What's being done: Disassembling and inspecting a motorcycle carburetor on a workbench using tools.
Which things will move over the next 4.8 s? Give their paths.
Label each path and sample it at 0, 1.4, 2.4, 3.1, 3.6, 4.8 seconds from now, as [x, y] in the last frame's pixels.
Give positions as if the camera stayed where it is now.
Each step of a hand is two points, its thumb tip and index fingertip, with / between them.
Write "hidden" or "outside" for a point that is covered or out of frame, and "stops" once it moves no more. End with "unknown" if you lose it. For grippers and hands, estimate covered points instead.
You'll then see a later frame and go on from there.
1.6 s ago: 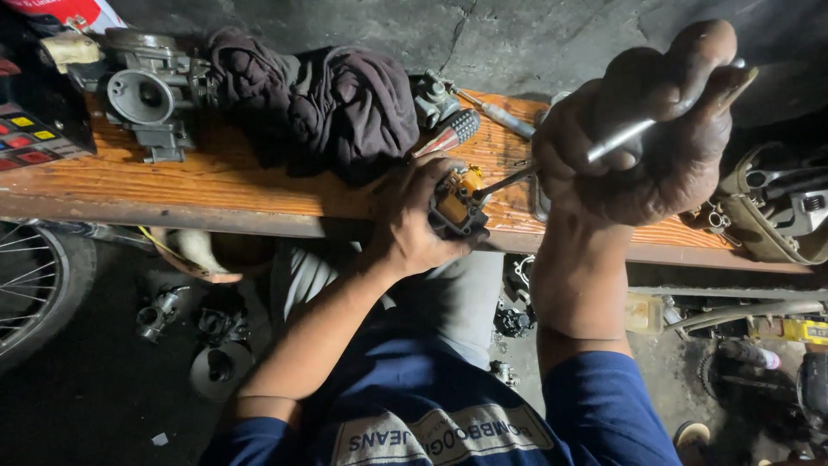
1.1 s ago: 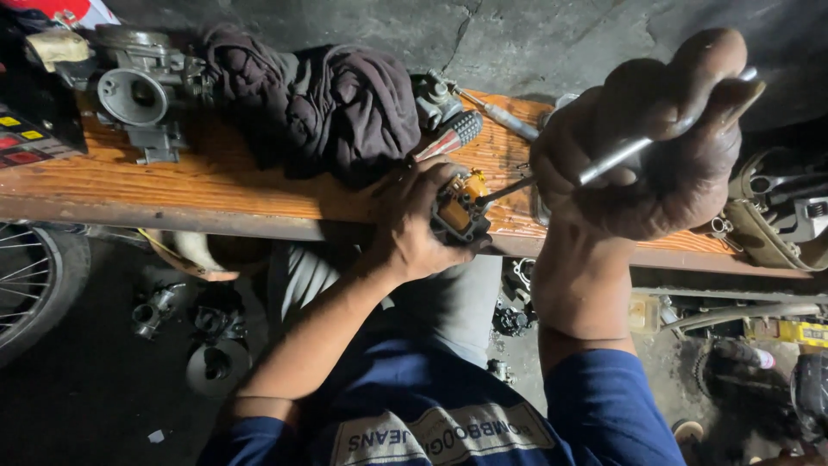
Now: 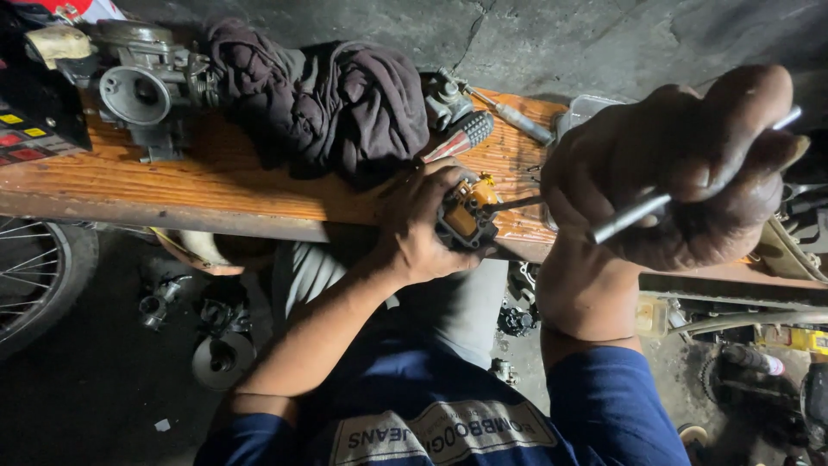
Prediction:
open carburetor with orange floats: [466, 215] [460, 209] [422, 207] [467, 196] [476, 197] [478, 198]
metal T-handle wrench: [541, 199] [593, 138] [491, 165] stops
gray-handled screwdriver: [515, 118] [515, 118] hidden hidden [669, 90] [603, 132]
left hand: [495, 248]/[471, 172] [490, 241]/[462, 170] [464, 248]/[424, 184] [503, 233]/[463, 162] stops
right hand: [777, 164]/[732, 162] outside [480, 117]/[482, 100] [533, 117]/[545, 99] [666, 92]/[700, 39] [625, 117]/[635, 64]

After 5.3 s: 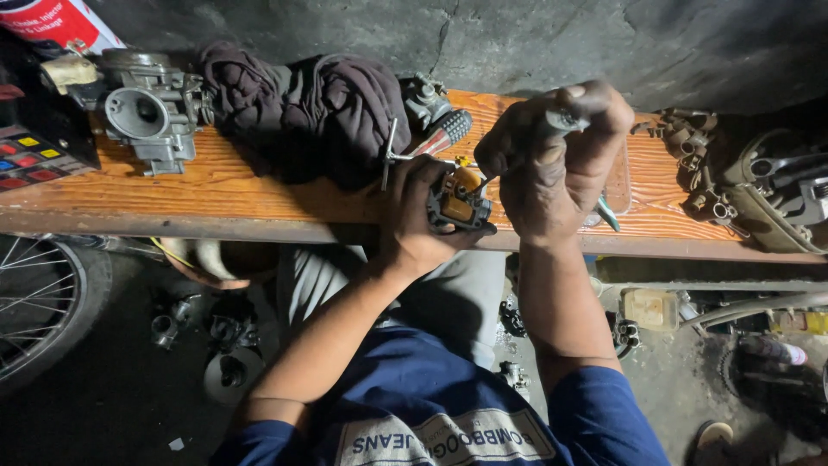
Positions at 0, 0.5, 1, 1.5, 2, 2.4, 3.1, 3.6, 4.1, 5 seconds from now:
gray-handled screwdriver: [533, 142] [539, 136] [536, 133] [536, 134] [537, 142] [535, 147] [533, 162] stops
right hand: [548, 143]/[571, 100] [554, 127]/[576, 90] [605, 114]/[576, 87] [602, 111]/[578, 90] [602, 111]/[579, 102] [614, 119]/[583, 115] [601, 135]/[579, 141] [595, 137]/[576, 144] [611, 144]/[579, 157] [613, 132]/[570, 151]

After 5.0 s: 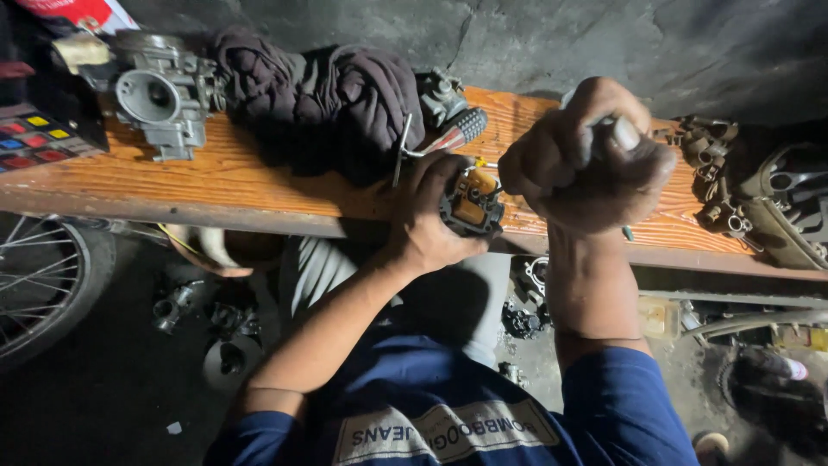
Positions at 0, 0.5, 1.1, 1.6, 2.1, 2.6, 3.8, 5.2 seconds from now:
open carburetor with orange floats: [474, 203] [471, 199] [472, 204] [458, 222] [422, 195] [359, 176] [391, 209] [476, 194]
metal T-handle wrench: [474, 162] [474, 162] [474, 162] [474, 162] [474, 162] [474, 162] [508, 167] [587, 128]
gray-handled screwdriver: [559, 159] [559, 157] [568, 147] [522, 97] hidden hidden [509, 125] [509, 125]
left hand: [494, 229]/[466, 159] [495, 225]/[462, 157] [498, 225]/[466, 156] [486, 233]/[451, 196] [465, 228]/[402, 154] [422, 203]/[348, 148] [435, 243]/[374, 177] [508, 219]/[466, 156]
right hand: [643, 131]/[594, 150] [617, 133]/[581, 150] [635, 119]/[606, 115] [498, 102]/[502, 79] [474, 136]/[482, 113] [486, 149]/[494, 117] [421, 172]/[414, 160] [693, 24]/outside

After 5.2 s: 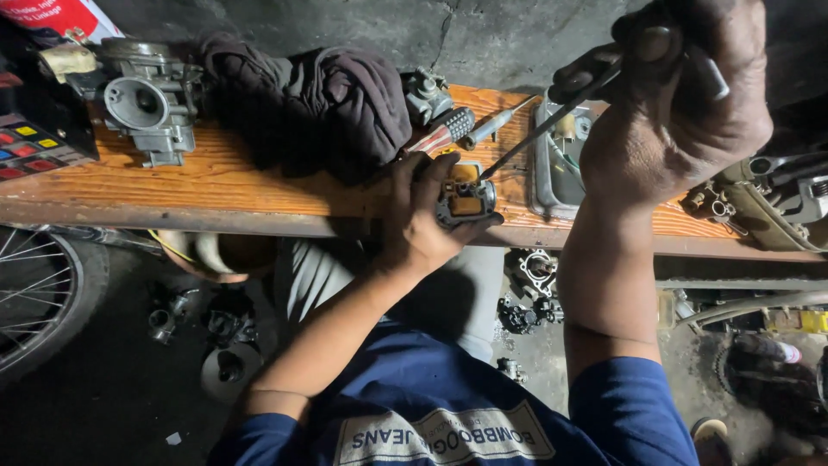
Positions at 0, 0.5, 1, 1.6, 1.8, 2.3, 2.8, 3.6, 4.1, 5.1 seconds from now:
metal T-handle wrench: [550, 122] [544, 119] [537, 123] [518, 145] [513, 146] [499, 151] [501, 151] [515, 135] [525, 122] [561, 144]
left hand: [497, 217]/[452, 156] [488, 207]/[451, 153] [488, 207]/[451, 155] [484, 211]/[453, 160] [481, 218]/[456, 162] [483, 224]/[468, 169] [485, 226]/[464, 174] [481, 219]/[474, 183] stops
right hand: [657, 19]/outside [658, 19]/outside [623, 41]/[631, 7] [769, 172]/[659, 61] [746, 149]/[663, 73] [733, 160]/[631, 73] [740, 158]/[652, 74] [743, 156]/[623, 104] [737, 190]/[625, 97] [585, 189]/[559, 165]

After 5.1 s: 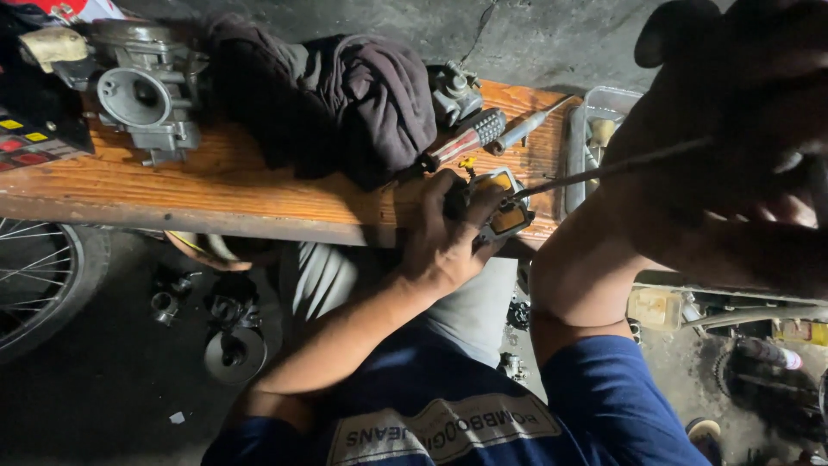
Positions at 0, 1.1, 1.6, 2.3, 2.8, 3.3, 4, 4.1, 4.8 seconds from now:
metal T-handle wrench: [602, 171] [590, 178] [591, 187] [598, 186] [612, 176] [595, 169] [614, 156] [618, 158] [626, 145]
left hand: [501, 227]/[502, 193] [505, 227]/[503, 196] [512, 225]/[508, 197] [512, 221]/[506, 194] [502, 219]/[499, 194] [492, 244]/[486, 197] [494, 230]/[488, 184] [484, 237]/[485, 187] [493, 234]/[484, 184]
right hand: [614, 210]/[587, 180] [618, 221]/[607, 204] [622, 236]/[619, 221] [625, 238]/[630, 228] [717, 202]/[737, 189] outside/[755, 175] outside/[728, 114] outside/[741, 110] outside

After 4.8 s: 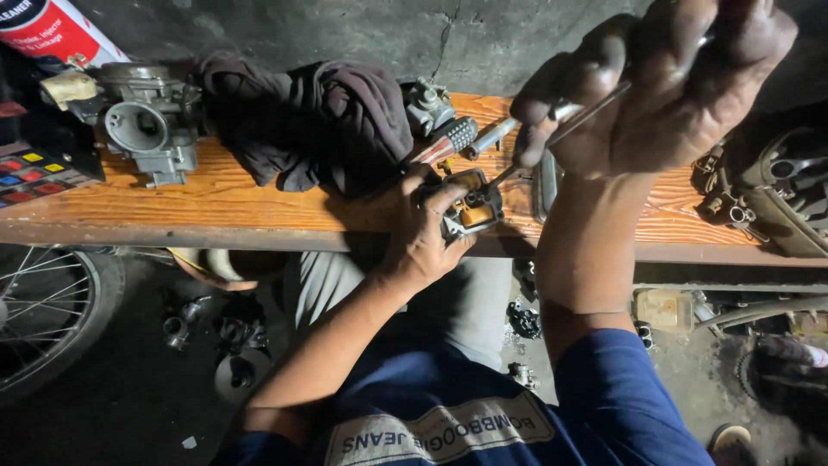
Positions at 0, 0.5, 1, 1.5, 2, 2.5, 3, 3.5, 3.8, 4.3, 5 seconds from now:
metal T-handle wrench: [564, 131] [539, 128] [546, 149] [549, 148] [541, 162] [540, 170] [536, 169] [527, 171] [518, 182] [524, 171] [530, 180]
right hand: [752, 37]/[744, 44] outside/[640, 16] [785, 34]/outside [790, 52]/[731, 14] [770, 65]/[722, 44] [762, 61]/[724, 66] [757, 86]/[728, 50] [757, 67]/[687, 94] [713, 77]/[656, 138] [739, 79]/[672, 101] [741, 119]/[699, 145]

